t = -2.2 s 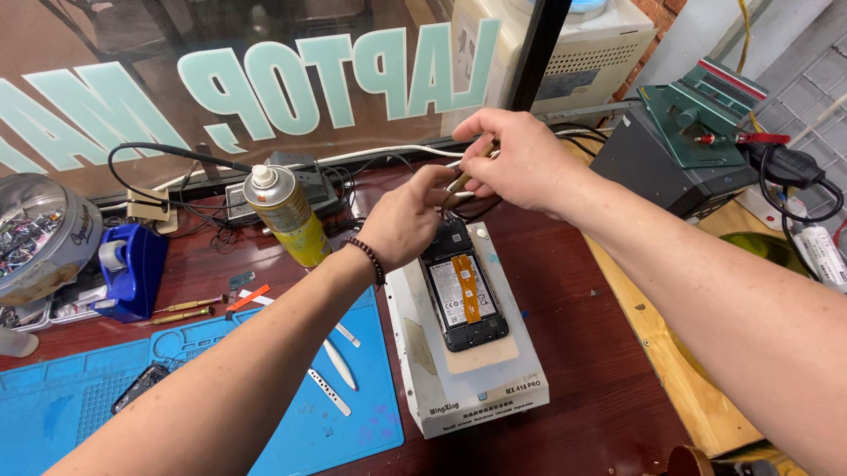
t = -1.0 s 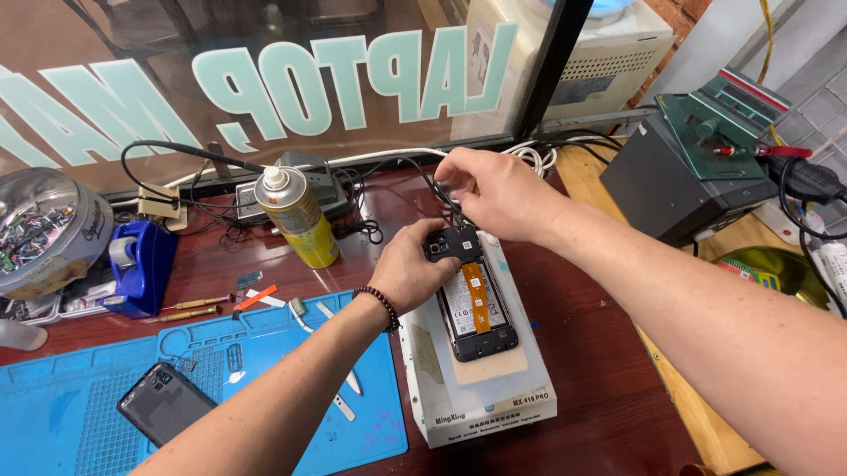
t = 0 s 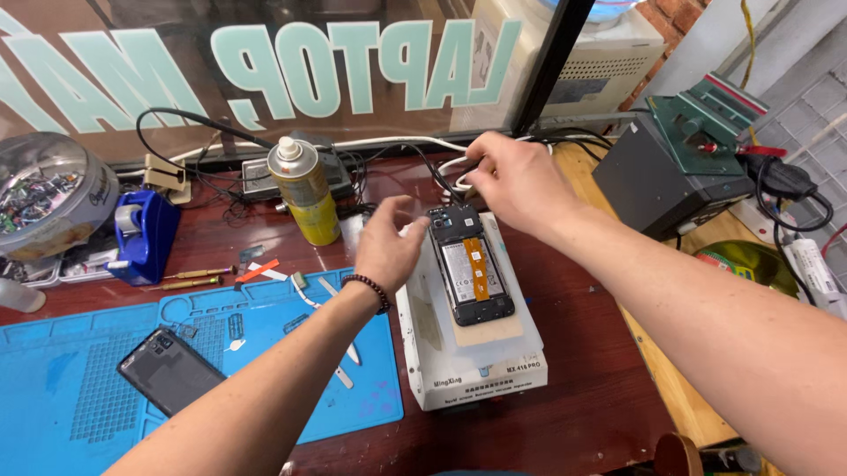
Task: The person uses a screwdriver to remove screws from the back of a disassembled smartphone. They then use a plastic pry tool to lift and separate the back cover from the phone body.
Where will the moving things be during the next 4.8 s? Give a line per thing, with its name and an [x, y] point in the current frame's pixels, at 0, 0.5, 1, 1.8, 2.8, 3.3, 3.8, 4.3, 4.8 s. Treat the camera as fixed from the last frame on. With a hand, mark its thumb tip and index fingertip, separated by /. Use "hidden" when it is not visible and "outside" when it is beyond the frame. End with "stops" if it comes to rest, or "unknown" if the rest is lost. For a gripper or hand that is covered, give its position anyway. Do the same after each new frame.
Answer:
gold precision screwdriver: [476, 176] [507, 228] [513, 236] [494, 261] [499, 253] [487, 218] [475, 207] [484, 211] [496, 163]
left hand: [426, 220]/[408, 198] [419, 281]/[422, 268] [420, 276]/[421, 274] [421, 273]/[418, 276] [419, 270]/[419, 261] [394, 234]/[393, 225] [411, 218]/[417, 212] [429, 222]/[432, 219] [442, 211]/[482, 156]
right hand: [474, 172]/[478, 155] [515, 211]/[517, 208] [522, 220]/[521, 219] [504, 245]/[499, 245] [513, 237]/[508, 236] [494, 207]/[493, 191] [475, 194]/[471, 176] [485, 208]/[479, 178] [495, 162]/[478, 136]

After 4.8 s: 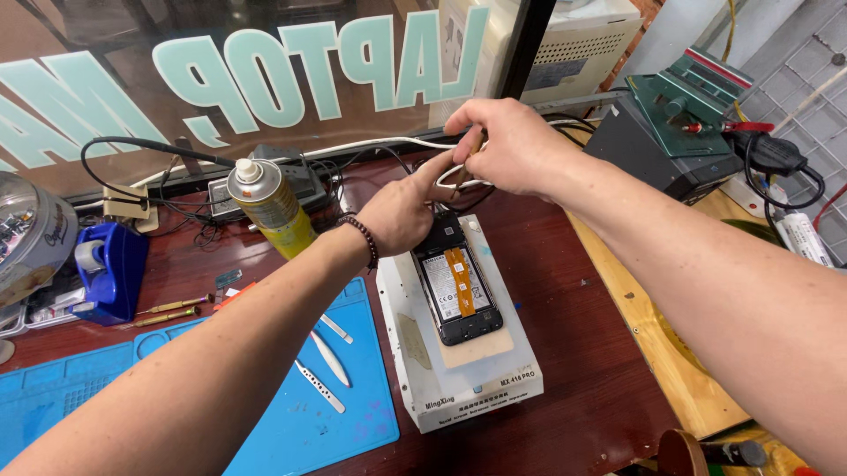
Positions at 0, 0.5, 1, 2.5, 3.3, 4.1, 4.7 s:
gold precision screwdriver: [470, 159] [461, 177] [457, 186] [460, 186] [474, 228] [469, 217] [486, 246]
left hand: [420, 212]/[457, 151] [422, 227]/[454, 172] [419, 221]/[440, 160] [389, 292]/[389, 280] [373, 253]/[373, 256] [405, 227]/[405, 217] [435, 261]/[433, 253]
right hand: [469, 157]/[449, 131] [463, 176]/[439, 155] [458, 173]/[449, 160] [467, 173]/[460, 155] [484, 215]/[478, 199] [482, 200]/[476, 180] [496, 236]/[486, 212]

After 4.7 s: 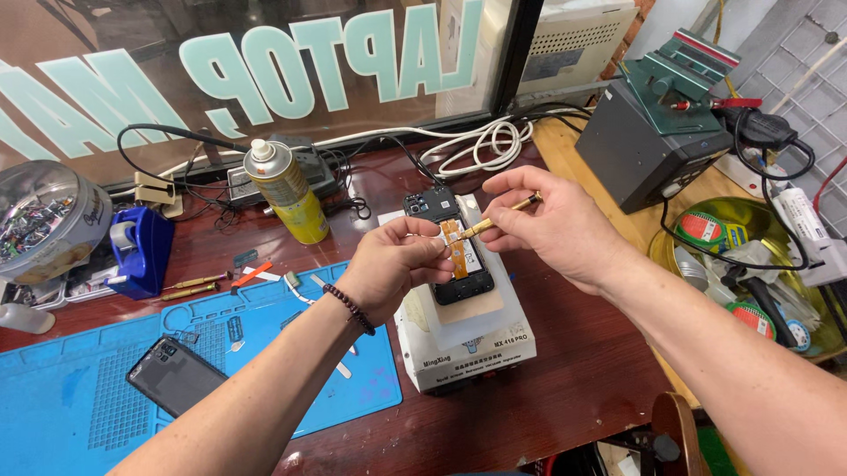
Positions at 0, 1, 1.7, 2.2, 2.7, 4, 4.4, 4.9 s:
gold precision screwdriver: [484, 223] [458, 235] [458, 176] [452, 174] [433, 177] [437, 171] [479, 182] [481, 214]
left hand: [438, 241]/[435, 234] [413, 245]/[415, 236] [433, 240]/[408, 209] [438, 238]/[411, 206] [439, 238]/[414, 217] [440, 232]/[413, 211] [379, 215]/[383, 211] [412, 269]/[413, 264]
right hand: [493, 212]/[485, 192] [470, 225]/[463, 208] [458, 174]/[453, 149] [449, 168]/[442, 148] [427, 160]/[417, 150] [430, 158]/[433, 143] [483, 167]/[481, 163] [498, 199]/[492, 200]

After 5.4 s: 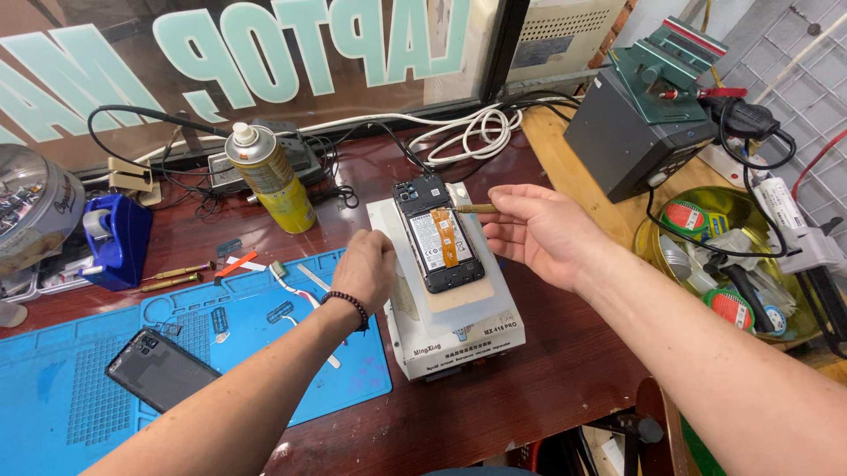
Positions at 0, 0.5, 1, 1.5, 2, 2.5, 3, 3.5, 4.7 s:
gold precision screwdriver: [482, 209] [466, 188] [449, 171] [444, 174] [437, 181] [408, 153] [402, 162] stops
left hand: [391, 251]/[388, 253] [368, 202]/[360, 190] [375, 183]/[381, 173] [377, 188]/[383, 177] [385, 206]/[389, 196] [369, 209]/[383, 135] [374, 222]/[384, 152] [387, 218]/[361, 173] [420, 238]/[383, 220]
right hand: [502, 195]/[493, 195] [482, 175]/[477, 161] [461, 153]/[457, 130] [452, 160]/[449, 138] [437, 169]/[429, 150] [409, 144]/[385, 116] [403, 156]/[379, 142] [401, 164]/[393, 150] [399, 151]/[380, 140]

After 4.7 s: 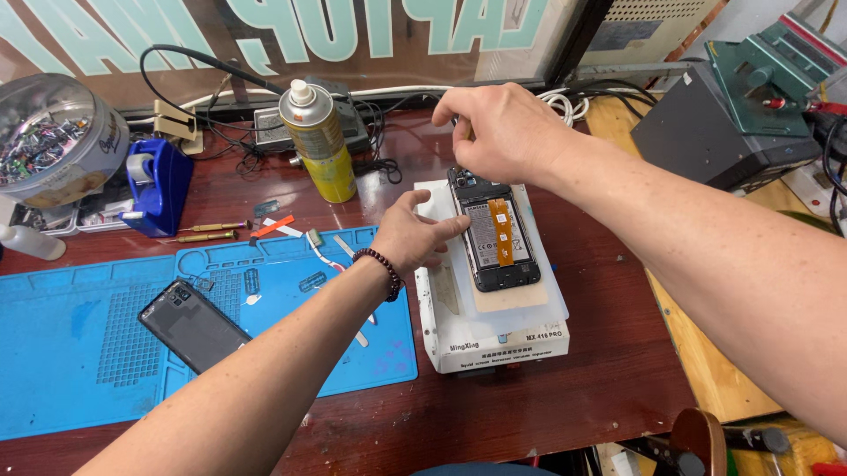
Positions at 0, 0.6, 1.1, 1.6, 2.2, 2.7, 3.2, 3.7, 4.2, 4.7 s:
gold precision screwdriver: [459, 148] [539, 169] [553, 187] [570, 191] [519, 237] [535, 251] [497, 301] [518, 254] [523, 254] [512, 259]
left hand: [464, 225]/[424, 199] [450, 238]/[448, 230] [435, 228]/[434, 229] [425, 213]/[422, 197] [500, 191]/[482, 193] [489, 168]/[474, 156] [470, 181]/[455, 161] [491, 195]/[489, 196] [503, 215]/[515, 216] [494, 220]/[510, 211]
right hand: [461, 131]/[441, 116] [550, 158]/[548, 138] [569, 175]/[564, 161] [596, 173]/[592, 153] [512, 207]/[509, 208] [539, 225]/[535, 227] [495, 268]/[492, 273] [530, 226]/[522, 228] [528, 226]/[522, 224] [511, 234]/[506, 232]

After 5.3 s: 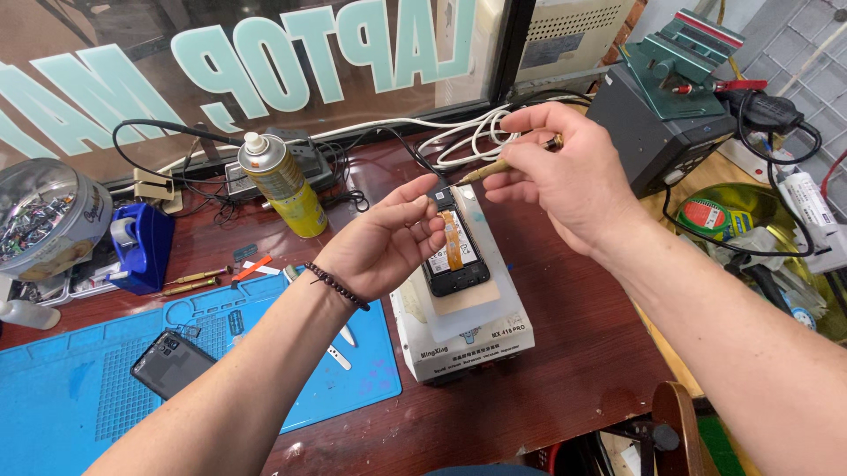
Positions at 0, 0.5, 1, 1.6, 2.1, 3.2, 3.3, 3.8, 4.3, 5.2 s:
gold precision screwdriver: [492, 168] [491, 171] [485, 173] [481, 179] [480, 192] [470, 159] [469, 161] [460, 166] [458, 163] [520, 257]
left hand: [421, 200]/[434, 178] [418, 198]/[430, 177] [415, 196]/[428, 183] [420, 198]/[432, 181] [436, 216]/[442, 199] [424, 204]/[453, 141] [425, 204]/[452, 142] [362, 192]/[367, 171] [426, 217]/[408, 199] [429, 204]/[411, 182]
right hand: [506, 148]/[503, 129] [503, 150]/[499, 132] [495, 154]/[489, 134] [492, 158]/[486, 140] [485, 180]/[473, 164] [466, 156]/[456, 150] [465, 157]/[456, 150] [463, 159]/[459, 151] [460, 150]/[452, 143] [522, 230]/[504, 220]

